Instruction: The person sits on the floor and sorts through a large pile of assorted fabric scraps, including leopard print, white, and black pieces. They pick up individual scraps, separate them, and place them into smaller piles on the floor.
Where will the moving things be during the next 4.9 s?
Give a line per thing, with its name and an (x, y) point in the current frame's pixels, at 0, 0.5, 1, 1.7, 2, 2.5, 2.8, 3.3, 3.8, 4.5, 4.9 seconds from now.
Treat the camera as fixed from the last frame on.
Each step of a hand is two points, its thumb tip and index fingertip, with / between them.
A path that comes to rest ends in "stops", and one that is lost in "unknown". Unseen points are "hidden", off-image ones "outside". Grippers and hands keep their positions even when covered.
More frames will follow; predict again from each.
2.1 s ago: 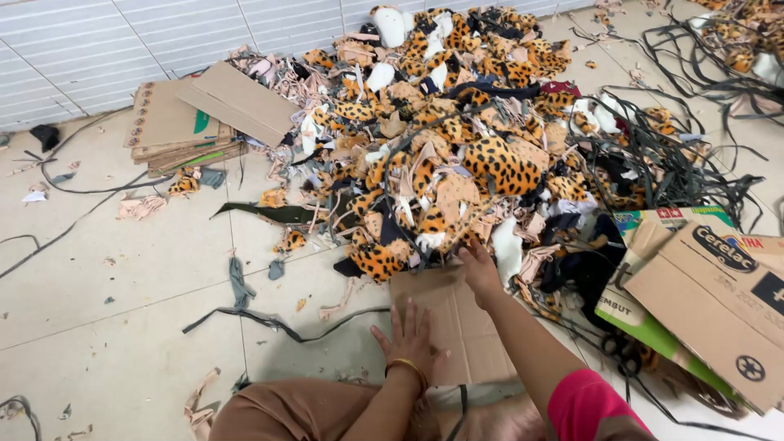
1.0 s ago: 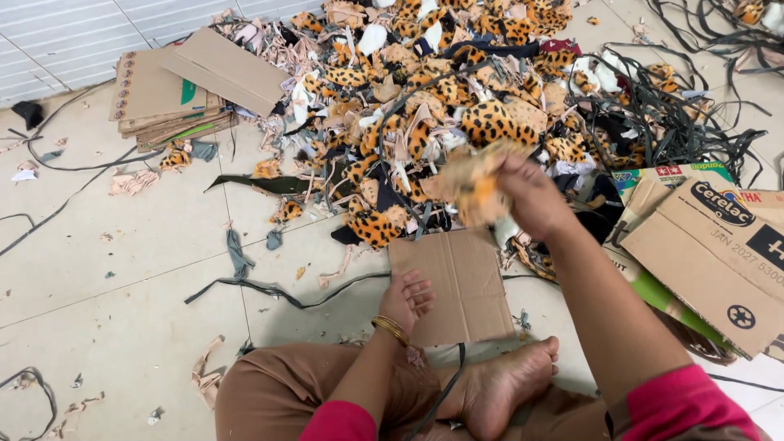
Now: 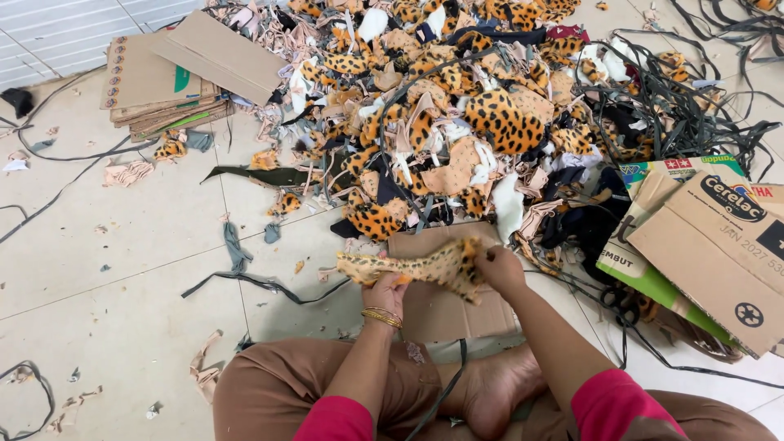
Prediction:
long leopard-print scrap: (426, 266) (434, 249) (436, 248) (446, 240) stops
left hand: (402, 273)/(381, 266) (391, 266)/(361, 276) (377, 260)/(369, 263) (406, 249)/(386, 247) (397, 259)/(392, 246) (411, 260)/(412, 238) (406, 269)/(413, 249) (414, 263)/(405, 249) (404, 257)/(402, 255) (433, 273)/(426, 250) (433, 266)/(425, 248)
right hand: (470, 264)/(480, 263) (484, 244)/(495, 241) (486, 256)/(502, 244) (484, 257)/(497, 245) (484, 257)/(498, 244) (482, 257)/(498, 243) (481, 251)/(482, 234) (469, 271)/(464, 253) (470, 270)/(464, 254) (452, 218)/(458, 194) (493, 159)/(484, 149)

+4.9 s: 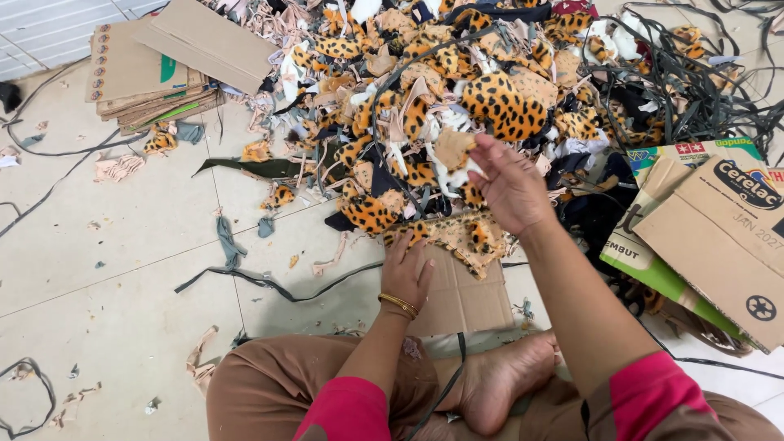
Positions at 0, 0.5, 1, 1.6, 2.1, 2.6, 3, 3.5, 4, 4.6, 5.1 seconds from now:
rounded tan spotted scrap: (453, 148) (453, 271) (445, 272) (445, 270) (429, 260) stops
wide leopard-print scrap: (370, 212) (370, 212) (370, 212) (370, 212) (378, 212) (388, 210) (445, 260) (453, 295) (439, 299) stops
left hand: (432, 259)/(423, 241) (425, 256)/(425, 256) (431, 269)/(417, 257) (434, 272)/(433, 264) (382, 227)/(361, 205) (392, 221)/(378, 222) (453, 269)/(457, 251) (416, 302)/(427, 303) (416, 292)/(412, 291) (397, 290)/(398, 282) (406, 307)/(404, 303)
right hand: (492, 149)/(482, 138) (456, 276)/(459, 263) (464, 277)/(461, 269) (457, 279)/(451, 272) (444, 294)/(432, 270) (441, 292)/(431, 267) (497, 228)/(442, 258) (463, 298)/(465, 271) (449, 309)/(451, 280) (457, 302)/(459, 274) (462, 296)/(467, 272)

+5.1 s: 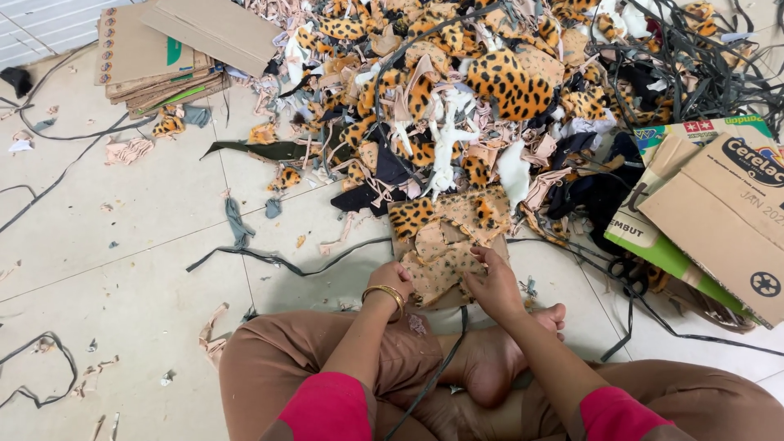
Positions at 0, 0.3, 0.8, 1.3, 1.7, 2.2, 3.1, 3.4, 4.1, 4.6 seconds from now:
wide leopard-print scrap: (442, 272) (444, 274) (446, 272) (449, 271) (453, 272) (470, 276) stops
small leopard-print scrap: (475, 170) (475, 170) (475, 170) (475, 170) (475, 170) (474, 170) (408, 236) (406, 248) (409, 250) (408, 244)
left hand: (412, 286)/(411, 282) (410, 293)/(409, 288) (416, 286)/(416, 291) (431, 296)/(436, 274) (437, 282)/(437, 270) (432, 285)/(431, 267) (400, 236)/(411, 238) (407, 250)/(400, 243) (401, 249)/(387, 238) (394, 244)/(382, 226)
right hand: (468, 273)/(473, 250) (478, 273)/(476, 250) (476, 272)/(474, 251) (463, 283)/(453, 264) (460, 265)/(455, 258) (475, 190)/(479, 162) (419, 273)/(403, 267) (434, 272)/(430, 259) (427, 279)/(432, 252) (437, 278)/(433, 267)

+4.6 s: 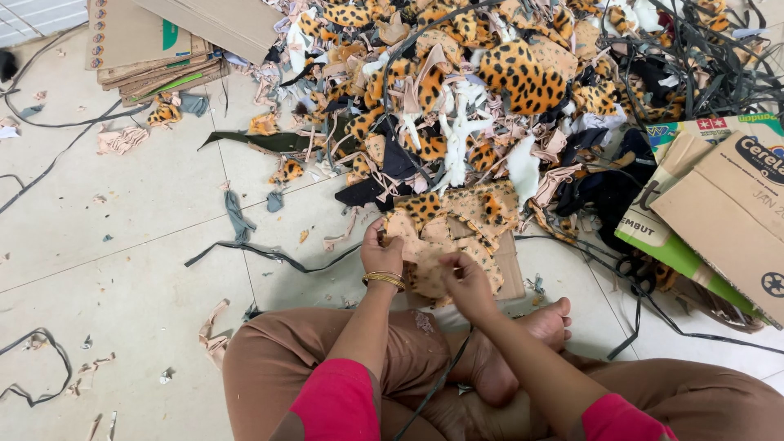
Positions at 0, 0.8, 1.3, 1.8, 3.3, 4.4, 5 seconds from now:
small leopard-print scrap: (414, 240) (504, 250) (500, 253) (498, 254) (493, 253) (500, 254) (500, 254)
flat white scrap: (523, 168) (523, 168) (523, 168) (523, 168) (523, 168) (547, 165) (417, 246)
left hand: (399, 240)/(386, 221) (475, 222)/(495, 205) (472, 236)/(488, 217) (469, 237)/(481, 224) (477, 245)/(488, 227) (411, 250)/(409, 234) (424, 256)/(417, 249)
right hand: (443, 276)/(439, 264) (529, 271)/(526, 259) (524, 282)/(516, 269) (522, 270)/(519, 258) (498, 268)/(502, 234) (560, 156)/(566, 141) (420, 292)/(413, 291)

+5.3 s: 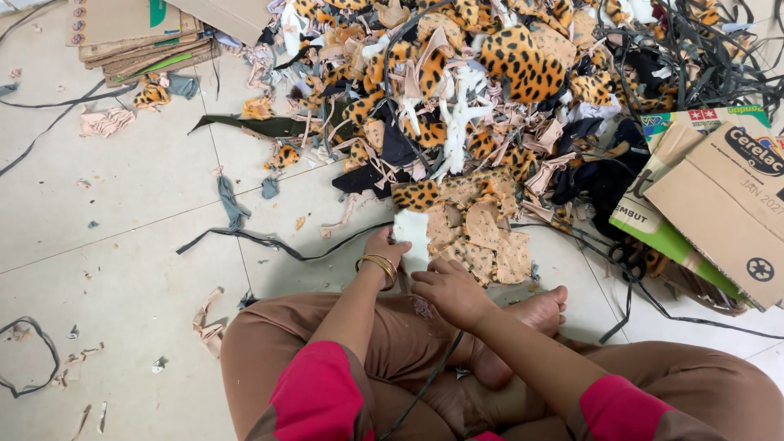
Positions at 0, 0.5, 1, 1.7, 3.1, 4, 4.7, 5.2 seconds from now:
flat white scrap: (412, 241) (413, 248) (420, 241) (429, 261) stops
branching white fabric strip: (457, 120) (457, 120) (457, 120) (473, 94) hidden hidden hidden hidden
looped white fabric strip: hidden hidden hidden hidden (464, 152) (480, 87) (558, 144) (479, 210)
bunch of leopard and lilac scraps: hidden hidden hidden hidden (447, 106) (543, 9) stops
left hand: (413, 245)/(402, 230) (401, 236)/(383, 222) (418, 256)/(421, 229) stops
right hand: (425, 291)/(418, 289) (430, 283)/(418, 272) (426, 274)/(430, 232) (445, 183)/(443, 146) (461, 96)/(461, 74) (486, 97)/(478, 94) (564, 165)/(584, 103) (491, 218)/(491, 191)

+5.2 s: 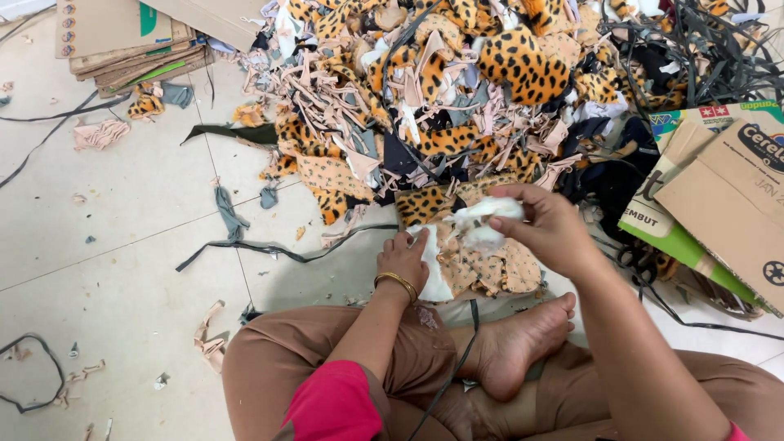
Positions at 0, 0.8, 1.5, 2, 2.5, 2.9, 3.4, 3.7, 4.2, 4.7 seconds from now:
looped white fabric strip: (483, 220) (447, 228) (458, 224) stops
bunch of grey and pink scraps: hidden hidden (462, 106) (507, 56) (562, 86) (604, 177) (497, 229) (496, 230) (486, 224) (490, 223)
large leopard-print piece: (523, 65) (523, 65) (523, 65) outside (187, 88) hidden hidden hidden hidden hidden
right hand: (495, 228)/(495, 200) (465, 231)/(441, 218) (455, 119)/(471, 78) (512, 70)/(527, 65) (574, 104)/(576, 96) (615, 195)/(613, 177) (511, 237)/(512, 228) (506, 235)/(524, 206) (499, 223)/(495, 213) (506, 226)/(502, 214)

